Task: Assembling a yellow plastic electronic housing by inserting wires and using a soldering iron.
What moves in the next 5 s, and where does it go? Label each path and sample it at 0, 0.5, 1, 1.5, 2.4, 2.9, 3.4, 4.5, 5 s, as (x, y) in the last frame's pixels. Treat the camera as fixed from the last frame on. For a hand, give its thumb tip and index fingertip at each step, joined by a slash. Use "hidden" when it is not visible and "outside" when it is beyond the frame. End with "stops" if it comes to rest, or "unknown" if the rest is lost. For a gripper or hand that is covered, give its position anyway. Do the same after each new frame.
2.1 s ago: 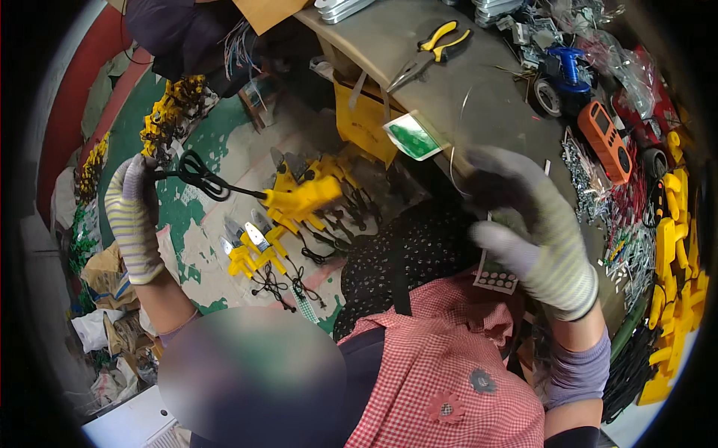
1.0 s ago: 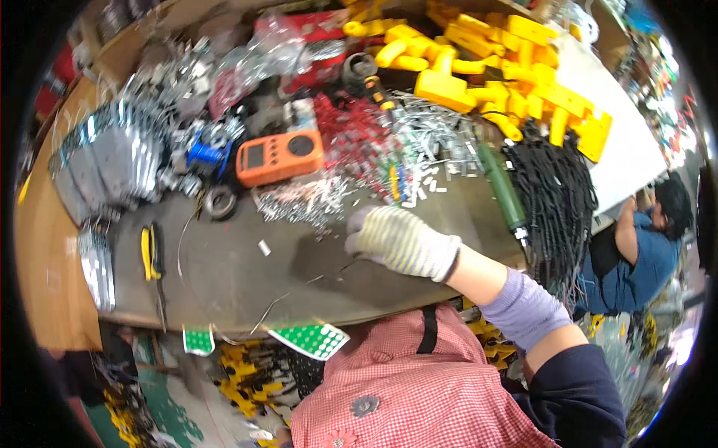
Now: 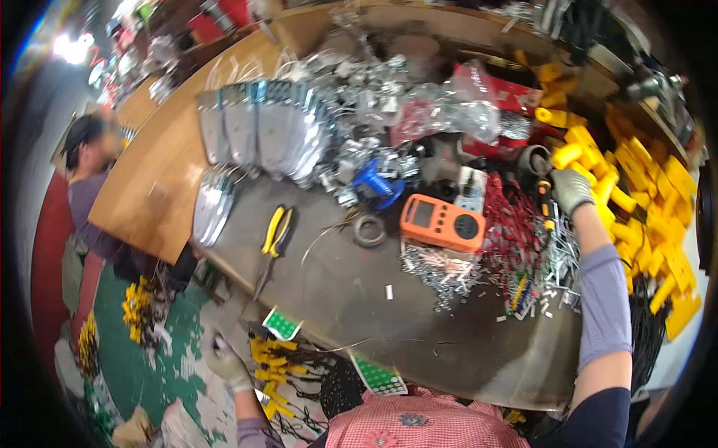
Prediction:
metal heating plate with perforated bracket: (213, 207) (269, 255) (366, 320) (475, 374) (452, 352) (432, 339) (424, 342) (521, 357) (521, 357)
yellow plastic housing half with screw holes: (578, 149) (578, 149) (578, 149) (578, 149) (578, 149) (578, 149) (585, 150) (575, 291) (531, 328)
yellow plastic housing cover half: hidden hidden hidden hidden hidden hidden hidden (600, 308) (568, 337)
left hand: (220, 336)/(215, 331) (284, 137)/(272, 118) (372, 286)/(366, 213) (440, 359)/(465, 319) (473, 366)/(485, 352) (463, 385)/(487, 333) (465, 388)/(490, 344) (539, 313)/(528, 292) (518, 332)/(502, 282)
right hand: (551, 186)/(552, 180) (557, 199)/(564, 193) (540, 296)/(544, 298) (494, 351)/(509, 328) (483, 390)/(526, 334) (500, 373)/(508, 315) (554, 149)/(549, 143) (551, 341)/(584, 269) (487, 382)/(528, 309)

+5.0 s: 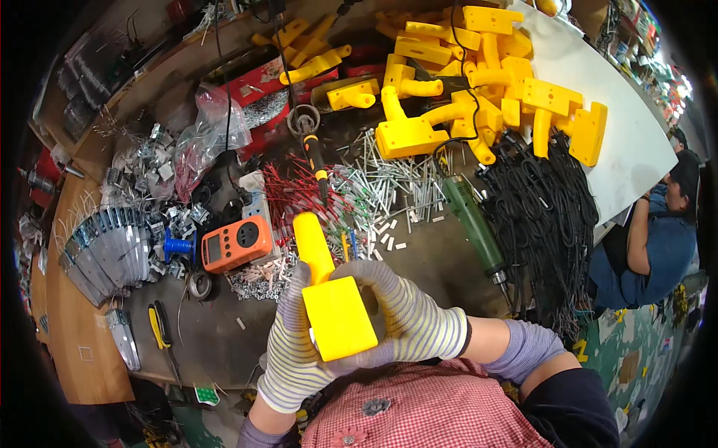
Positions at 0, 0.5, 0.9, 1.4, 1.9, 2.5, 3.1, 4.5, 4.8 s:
metal heating plate with perforated bracket: (318, 348) (318, 348) (318, 348) (318, 348) (318, 348) (318, 348) (318, 348) (318, 348) (281, 354)
yellow plastic housing half with screw holes: (323, 309) (300, 365) (264, 328) (301, 316) (311, 314) (321, 295) (336, 304) (396, 312) (433, 313)
yellow plastic housing cover half: (349, 308) (375, 318) (415, 115) (412, 128) stops
long silver screws: hidden hidden hidden hidden hidden (375, 274) (368, 267) hidden (389, 307)
left hand: (321, 316)/(310, 265) (276, 354)/(286, 316) (300, 378)/(254, 302) (270, 347)/(260, 280) (290, 330)/(254, 276) (323, 322)/(272, 267) (343, 319)/(296, 276) (377, 334)/(350, 243) (371, 368)/(349, 293)
right hand: (343, 370)/(334, 281) (398, 355)/(358, 314) (425, 179)/(422, 168) (394, 205)/(395, 201) (392, 215)/(389, 212) (372, 258)/(372, 246) (372, 285)/(369, 261) (436, 299)/(415, 290) (465, 323)/(452, 290)

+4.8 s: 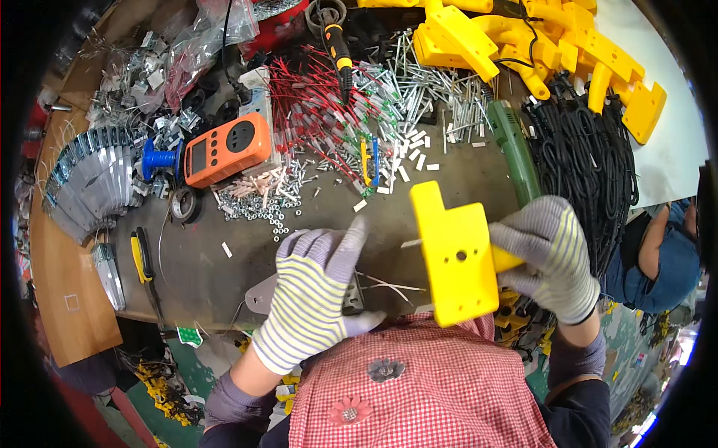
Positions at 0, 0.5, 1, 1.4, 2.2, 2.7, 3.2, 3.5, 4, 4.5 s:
metal heating plate with perforated bracket: (269, 296) (335, 292) (340, 294) (267, 298) (266, 297) (269, 297) (307, 295) (307, 295) (347, 299) (346, 298)
yellow plastic housing half with screw holes: (462, 258) (403, 266) (392, 265) stops
green electric screwdriver: (514, 155) (514, 155) (514, 155) (514, 155) (529, 203) (513, 202) stops
long silver screws: (411, 243) (361, 253) hidden hidden hidden hidden hidden hidden hidden hidden
left hand: (378, 315)/(363, 218) (368, 321)/(350, 224) (372, 323)/(347, 222) (388, 332)/(373, 227) (383, 329)/(374, 220) (388, 326)/(380, 225) (276, 244)/(270, 243) (314, 275)/(313, 272) (335, 274)/(327, 268) (338, 276)/(333, 257)
right hand: (498, 278)/(494, 234) (452, 280)/(438, 242) (423, 283)/(414, 230) (482, 215)/(501, 148) (591, 177)/(557, 158) (578, 173)/(541, 156) (571, 172)/(537, 152) (573, 173)/(538, 155) (576, 176)/(543, 164) (580, 176)/(545, 165)

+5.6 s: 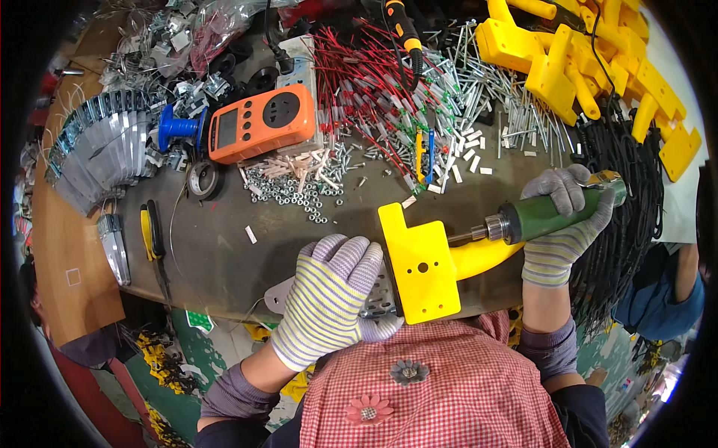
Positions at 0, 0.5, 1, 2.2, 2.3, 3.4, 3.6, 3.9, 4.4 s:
metal heating plate with perforated bracket: (372, 293) (347, 282) (347, 282) (331, 278) (331, 278) (325, 278) (326, 274) (345, 280) (337, 278)
green electric screwdriver: (555, 212) (584, 241) (561, 263) (560, 265) (560, 265) (566, 258) (593, 153) (572, 126) (575, 133)
left hand: (394, 320)/(376, 252) (334, 212)/(325, 208) (353, 291)/(348, 290) (378, 314)/(371, 309) (380, 315)/(372, 307) (371, 315)/(375, 309) (370, 315)/(373, 301) (353, 309)/(337, 239) (359, 314)/(353, 290)
right hand: (616, 195)/(592, 175) (643, 247)/(623, 208) (625, 258)/(601, 231) (621, 257)/(596, 240) (621, 257)/(596, 241) (632, 248)/(611, 219) (606, 153)/(617, 122) (566, 127)/(594, 92) (396, 175)/(392, 164)

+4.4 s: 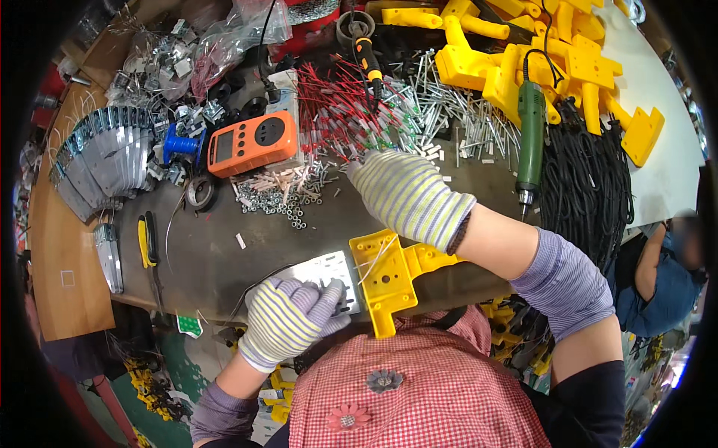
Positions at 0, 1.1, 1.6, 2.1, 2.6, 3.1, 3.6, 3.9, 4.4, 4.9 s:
metal heating plate with perforated bracket: (315, 280) (350, 300) (350, 300) (350, 300) (350, 300) (350, 300) (350, 300) (350, 300) (328, 282) (268, 344)
yellow plastic housing half with screw holes: (390, 273) (386, 281) (386, 281) (386, 281) (386, 281) (386, 281) (386, 281) (386, 281) (386, 276) (407, 303)
indicator light with red wires: hidden (343, 208) (362, 230) (359, 241) (379, 264) (349, 254) (346, 254) (338, 252) (368, 248) (397, 338)
indicator light with red wires: hidden hidden (413, 240) (371, 240) (443, 174) (420, 249) (426, 252) (417, 247) (409, 244) (457, 311)
left hand: (338, 316)/(331, 291) (326, 223)/(317, 213) (346, 253)/(336, 236) (348, 243)/(337, 235) (335, 325)/(325, 305) (363, 247)/(347, 249) (353, 250)/(342, 245) (346, 244)/(335, 243) (350, 307)/(323, 250) (410, 343)/(376, 296)
right hand: (365, 188)/(361, 180) (385, 254)/(377, 244) (399, 247)/(385, 244) (380, 228)/(365, 215) (441, 202)/(443, 191) (399, 250)/(391, 239) (401, 250)/(398, 242) (383, 256)/(379, 242) (390, 260)/(395, 217) (405, 323)/(412, 284)

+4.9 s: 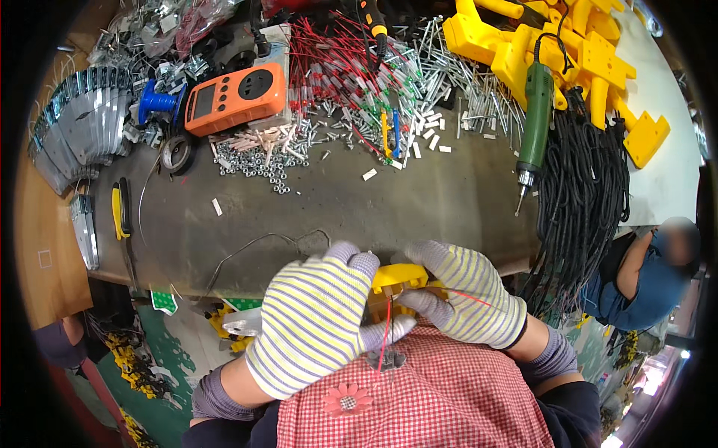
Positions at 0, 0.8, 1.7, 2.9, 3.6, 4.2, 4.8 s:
metal heating plate with perforated bracket: (247, 323) (243, 332) (324, 261) stops
yellow plastic housing half with screw holes: (399, 281) (406, 288) (380, 262) stops
indicator light with red wires: (388, 319) (423, 319) (365, 181) stops
indicator light with red wires: (454, 293) (454, 299) (403, 190) (383, 197) (385, 194) (402, 183) (401, 179)
left hand: (401, 325)/(366, 271) (400, 333)/(372, 273) (353, 216)/(339, 189) (352, 214)/(349, 201) (350, 243)/(349, 232) (340, 222)/(340, 208) (343, 227)/(341, 207)
right hand: (396, 302)/(406, 260) (395, 317)/(400, 267) (409, 220)/(421, 189) (379, 210)/(383, 195) (384, 190)/(386, 184) (357, 237)/(360, 219) (360, 237)/(362, 223)

